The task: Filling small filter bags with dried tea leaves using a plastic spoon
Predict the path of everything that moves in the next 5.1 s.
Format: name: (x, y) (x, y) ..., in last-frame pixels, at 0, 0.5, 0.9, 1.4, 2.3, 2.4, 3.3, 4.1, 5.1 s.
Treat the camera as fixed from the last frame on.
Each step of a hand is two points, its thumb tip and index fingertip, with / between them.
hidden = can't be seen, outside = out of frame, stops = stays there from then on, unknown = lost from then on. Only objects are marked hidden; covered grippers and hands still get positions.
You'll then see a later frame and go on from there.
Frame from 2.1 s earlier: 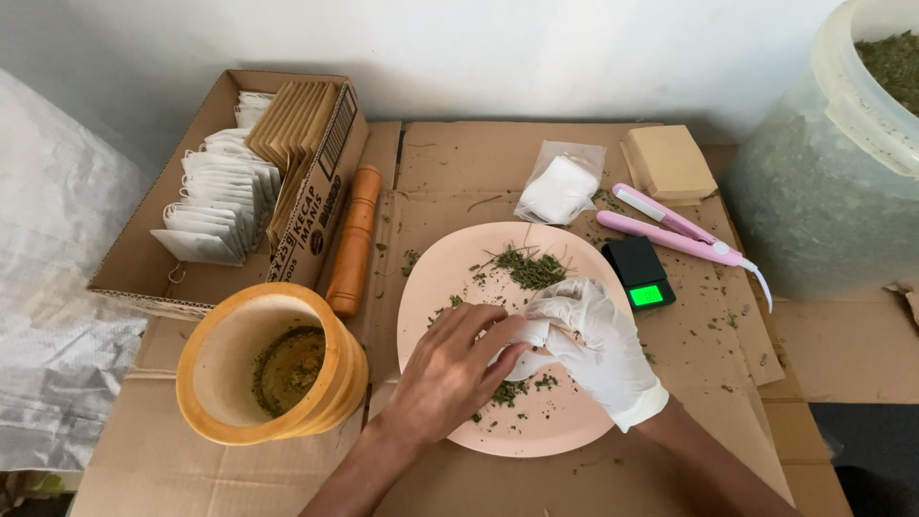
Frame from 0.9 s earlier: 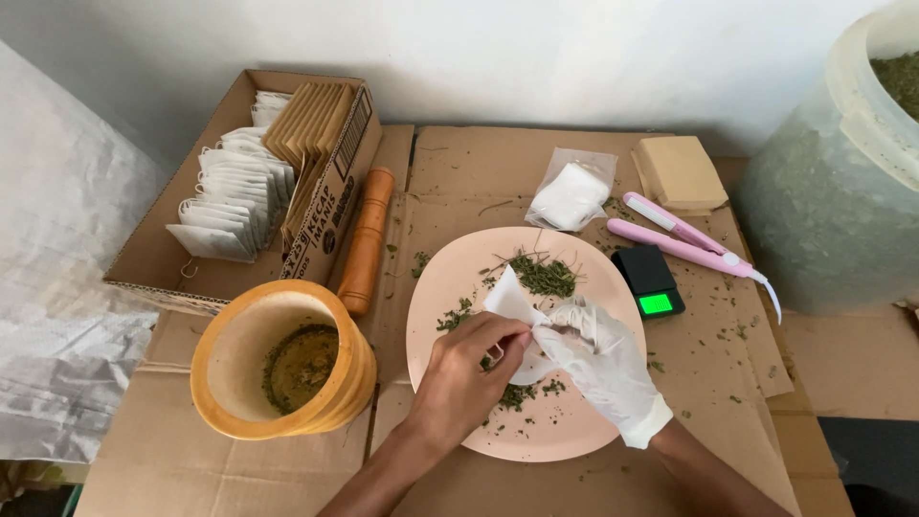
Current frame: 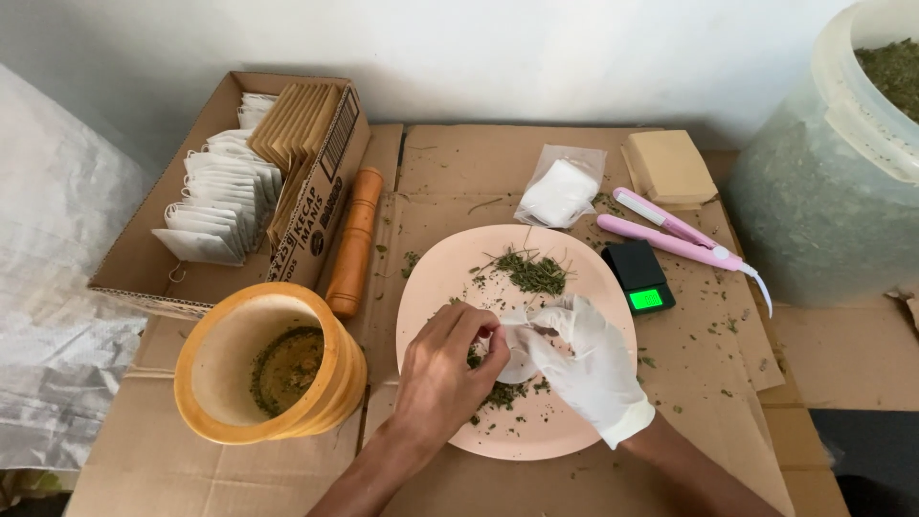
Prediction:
white filter bag: (514, 330) (508, 319) (485, 306) (512, 339) (517, 346) (518, 349) (519, 350) (481, 322) (445, 317)
white plastic spoon: (523, 368) (523, 368) (523, 368) (523, 368) (523, 368) (523, 368) hidden (533, 364) (526, 310)
left hand: (496, 331)/(495, 331) (495, 332)/(501, 337) (507, 339)/(510, 348) (510, 345)/(522, 310) (511, 332)/(534, 324) (513, 336)/(535, 330) (533, 381)/(533, 320) (504, 343)/(488, 293) (471, 331)/(444, 270)
right hand: (522, 330)/(518, 324) (535, 346)/(509, 322) (512, 348)/(524, 285) (530, 344)/(523, 334) (523, 365)/(508, 352) (522, 373)/(504, 356) (513, 372)/(494, 348) (578, 371)/(573, 330) (573, 278)/(564, 279)

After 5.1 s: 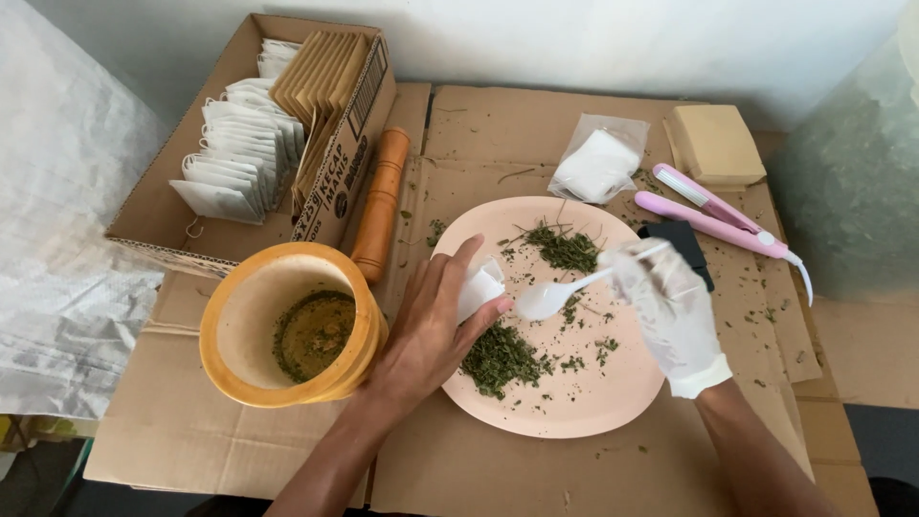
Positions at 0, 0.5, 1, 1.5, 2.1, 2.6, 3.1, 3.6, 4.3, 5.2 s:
white filter bag: (480, 290) (485, 293) (497, 309) (508, 319) (507, 317) (525, 327) (529, 302) (530, 305) (523, 298) (491, 283)
white plastic spoon: (572, 287) (554, 321) (601, 282) (591, 293) (600, 286) (581, 302) (589, 282) (584, 289) (596, 289) (554, 312)
left hand: (506, 306)/(480, 240) (510, 317)/(490, 253) (525, 336)/(504, 273) (534, 347)/(521, 290) (533, 346)/(513, 272) (551, 360)/(538, 287) (541, 330)/(519, 257) (537, 331)/(519, 270) (534, 338)/(513, 261) (506, 313)/(486, 252)
right hand: (614, 257)/(603, 257) (585, 278)/(574, 292) (665, 244)/(637, 252) (651, 260)/(622, 267) (662, 258)/(642, 260) (616, 281)/(594, 281) (642, 272)/(617, 261) (623, 295)/(603, 273) (660, 305)/(639, 286) (588, 291)/(572, 291)

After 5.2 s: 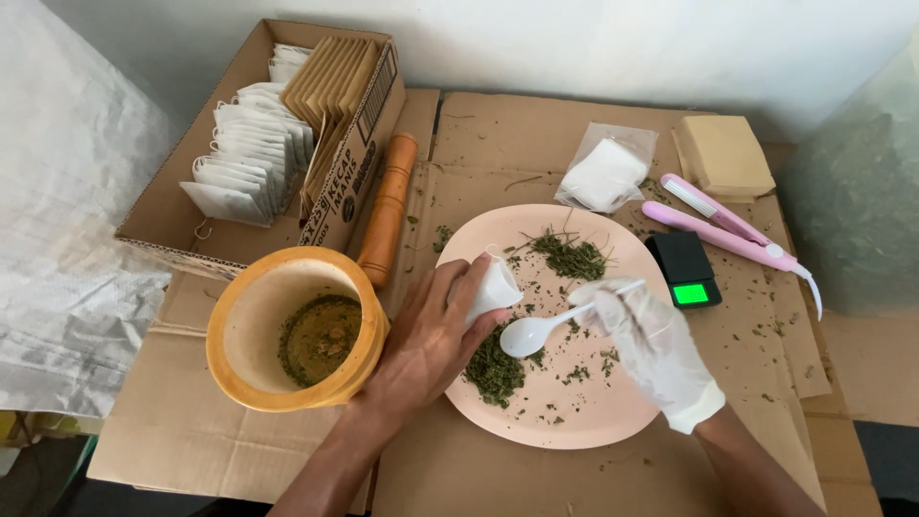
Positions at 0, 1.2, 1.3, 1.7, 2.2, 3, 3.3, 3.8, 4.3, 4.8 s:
white filter bag: (494, 289) (516, 299) (517, 300) (521, 310) (518, 307) (529, 323) (535, 327) (531, 319) (498, 290) (488, 282)
white plastic spoon: (557, 319) (626, 273) (626, 272) (588, 299) (597, 295) (578, 313) (581, 321) (586, 323) (621, 292) (552, 315)
left hand: (509, 319)/(489, 258) (517, 327)/(509, 270) (519, 330)/(512, 271) (531, 339)/(514, 278) (527, 331)/(514, 271) (537, 348)/(534, 291) (542, 354)/(539, 296) (530, 342)/(528, 293) (505, 311)/(501, 262) (496, 306)/(485, 256)
right hand: (591, 298)/(575, 298) (704, 254)/(676, 255) (707, 252)/(673, 252) (656, 293)/(633, 280) (655, 304)/(646, 294) (615, 318)/(596, 296) (611, 325)/(605, 307) (613, 339)/(610, 308) (682, 270)/(638, 282) (583, 309)/(569, 305)

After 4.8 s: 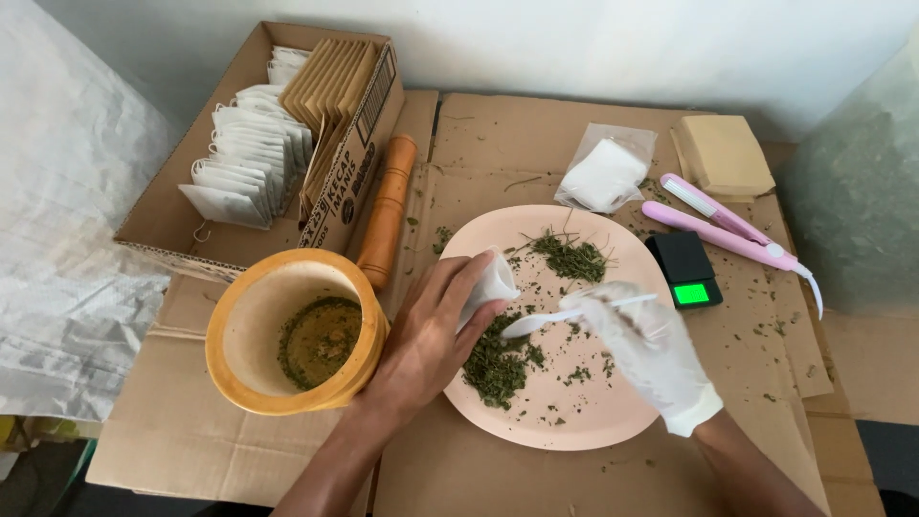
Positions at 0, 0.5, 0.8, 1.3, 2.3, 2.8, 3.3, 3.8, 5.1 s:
white filter bag: (492, 283) (497, 285) (496, 288) (503, 289) (527, 315) (532, 325) (534, 324) (530, 314) (491, 289)
white plastic spoon: (557, 316) (560, 306) (564, 309) (554, 331) (604, 295) (600, 301) (595, 313) (589, 312) (572, 320)
left hand: (501, 307)/(490, 257) (507, 307)/(495, 258) (504, 309)/(495, 260) (508, 313)/(504, 266) (530, 337)/(530, 289) (534, 348)/(531, 290) (541, 349)/(532, 289) (538, 339)/(528, 280) (503, 307)/(494, 260)
right hand: (587, 310)/(574, 306) (591, 292)/(578, 292) (593, 290)/(582, 288) (574, 303)/(563, 317) (643, 276)/(624, 288) (630, 285)/(612, 288) (623, 316)/(616, 302) (620, 325)/(614, 308) (593, 296)/(586, 300)

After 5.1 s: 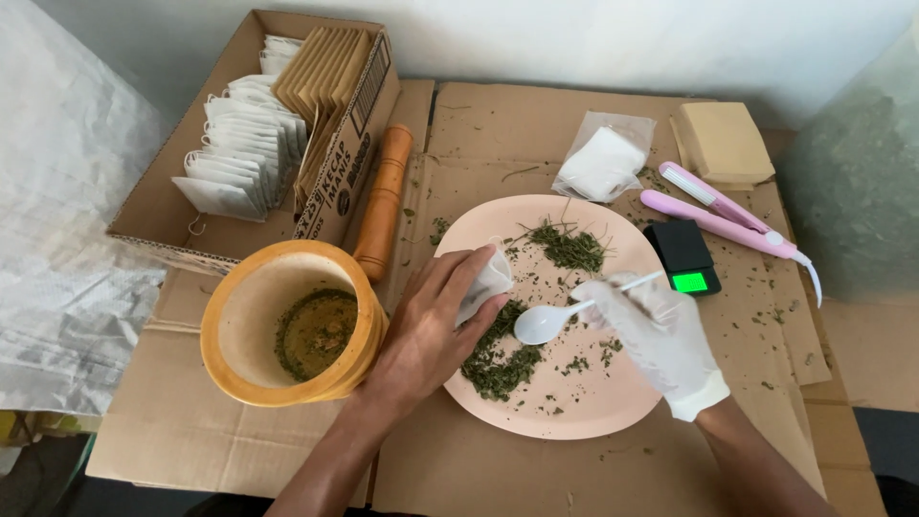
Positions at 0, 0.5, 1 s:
white plastic spoon: (570, 310) (550, 337) (567, 331)
right hand: (591, 286)/(584, 290) (572, 315)/(552, 325) (582, 293)/(576, 313)

